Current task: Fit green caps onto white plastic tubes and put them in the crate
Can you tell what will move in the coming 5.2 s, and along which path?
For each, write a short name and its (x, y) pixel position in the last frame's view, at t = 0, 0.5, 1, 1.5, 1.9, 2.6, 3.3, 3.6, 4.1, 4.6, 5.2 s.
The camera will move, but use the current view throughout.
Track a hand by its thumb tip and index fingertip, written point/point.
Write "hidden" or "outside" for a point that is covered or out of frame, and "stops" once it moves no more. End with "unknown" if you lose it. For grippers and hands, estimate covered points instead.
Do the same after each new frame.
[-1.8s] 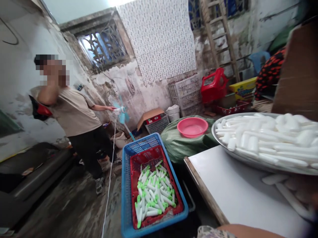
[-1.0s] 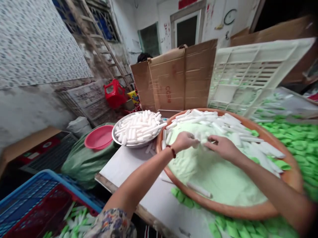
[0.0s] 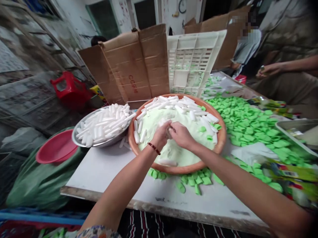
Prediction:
bunch of white plastic tubes: (165, 127) (162, 132) (200, 192) (206, 202) (206, 202) (203, 198) (206, 202) (204, 199) (203, 196) (200, 196) (202, 199)
green cap: hidden hidden (222, 181) (211, 195) (212, 194) (208, 191) (207, 193) (208, 189) (209, 187) (209, 191) (212, 198)
green cap: hidden hidden hidden hidden hidden hidden (213, 192) (228, 192) (222, 192) (216, 199) (216, 206)
left hand: (171, 119)/(171, 124) (171, 137)/(167, 133) (208, 204)/(208, 196) (207, 209)/(208, 205) (206, 205)/(210, 199) (201, 206)/(208, 195) (207, 209)/(212, 198) (204, 209)/(205, 188) (208, 205)/(204, 190) (215, 211)/(203, 192) (213, 211)/(205, 201)
right hand: (171, 125)/(169, 127) (212, 142)/(209, 145) (223, 185)/(223, 183) (215, 195)/(212, 195) (227, 194)/(220, 189) (220, 172)/(215, 169) (221, 194)/(210, 195) (226, 192)/(221, 187) (224, 195)/(219, 190) (235, 209)/(213, 199) (221, 206)/(217, 205)

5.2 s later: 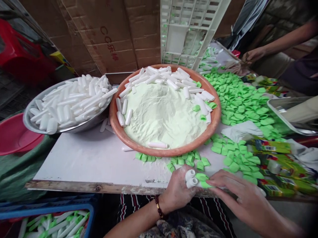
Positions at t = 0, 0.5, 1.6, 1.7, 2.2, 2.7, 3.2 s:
bunch of white plastic tubes: (191, 178) (182, 172) (181, 173) (181, 173) (181, 173) (185, 174) (189, 178)
green cap: (201, 177) (190, 167) (189, 168) (190, 168) (189, 168) (194, 170) hidden
green cap: (205, 184) (214, 180) hidden hidden hidden hidden (213, 183)
green cap: hidden hidden hidden hidden hidden (207, 174) (191, 172)
left hand: (202, 188)/(195, 180) (194, 178)/(188, 172) (187, 174)/(187, 172) (188, 175)/(188, 173) (188, 174)/(187, 173) (189, 177)/(188, 176) (190, 180)/(191, 181)
right hand: (213, 186)/(208, 185) (222, 178)/(217, 176) (195, 160)/(195, 160) (199, 161)/(199, 161) (196, 157)/(196, 156) (211, 176)/(203, 169) (196, 168)/(196, 176)

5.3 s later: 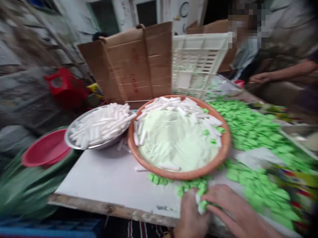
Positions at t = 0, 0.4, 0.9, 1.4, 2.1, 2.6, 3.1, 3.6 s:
bunch of white plastic tubes: (200, 203) (196, 197) (198, 197) (199, 199) (201, 200) stops
white plastic tube: hidden (220, 216) (221, 199) stops
green cap: hidden hidden hidden hidden hidden (231, 192) (231, 193) (230, 209)
left hand: (212, 209)/(209, 196) (209, 198)/(206, 188) (207, 201)/(206, 192) (208, 202)/(203, 191) (209, 203)/(206, 193) (211, 207)/(210, 198) (211, 207)/(210, 200) (209, 207)/(210, 194)

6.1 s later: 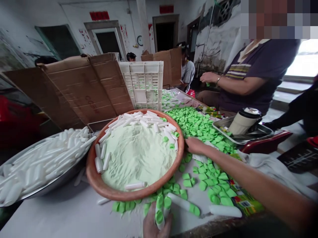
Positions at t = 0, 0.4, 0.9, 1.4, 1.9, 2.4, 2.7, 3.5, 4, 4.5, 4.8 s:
bunch of white plastic tubes: hidden (162, 214) (163, 216) (167, 218) (165, 215) (157, 224) (184, 230) (186, 228) (174, 233) (183, 222) (179, 222)
green cap: hidden hidden (189, 167) (175, 204) (172, 205) hidden hidden hidden hidden hidden hidden
green cap: hidden hidden hidden hidden hidden hidden (191, 181) (186, 217) hidden hidden hidden
right hand: (184, 148)/(185, 144) (195, 156)/(192, 154) (187, 170)/(185, 168) (177, 206)/(173, 200) (169, 210)/(176, 221) (191, 159)/(192, 162) (189, 181)/(188, 179) (188, 218)/(191, 227) (198, 177)/(193, 174) (192, 174)/(194, 176) (187, 174)/(190, 174)

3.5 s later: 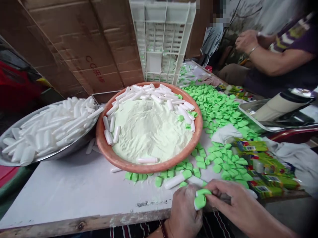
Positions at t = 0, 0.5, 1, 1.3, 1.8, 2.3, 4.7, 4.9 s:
bunch of white plastic tubes: (200, 200) (191, 204) (198, 195) (195, 195) (202, 204) (176, 179) hidden hidden
left hand: (199, 198)/(202, 199) (194, 197)/(200, 195) (208, 196)/(208, 201) (208, 198)/(209, 201) (222, 209)/(221, 206) (165, 187)/(174, 175) (63, 199)/(52, 184) (148, 123)/(151, 117)
right hand: (206, 193)/(208, 201) (215, 157)/(208, 153) (208, 153)/(209, 155) (205, 154)/(206, 153) (213, 208)/(198, 198) (210, 193)/(203, 175) (211, 134)/(206, 135) (185, 112)/(188, 113)

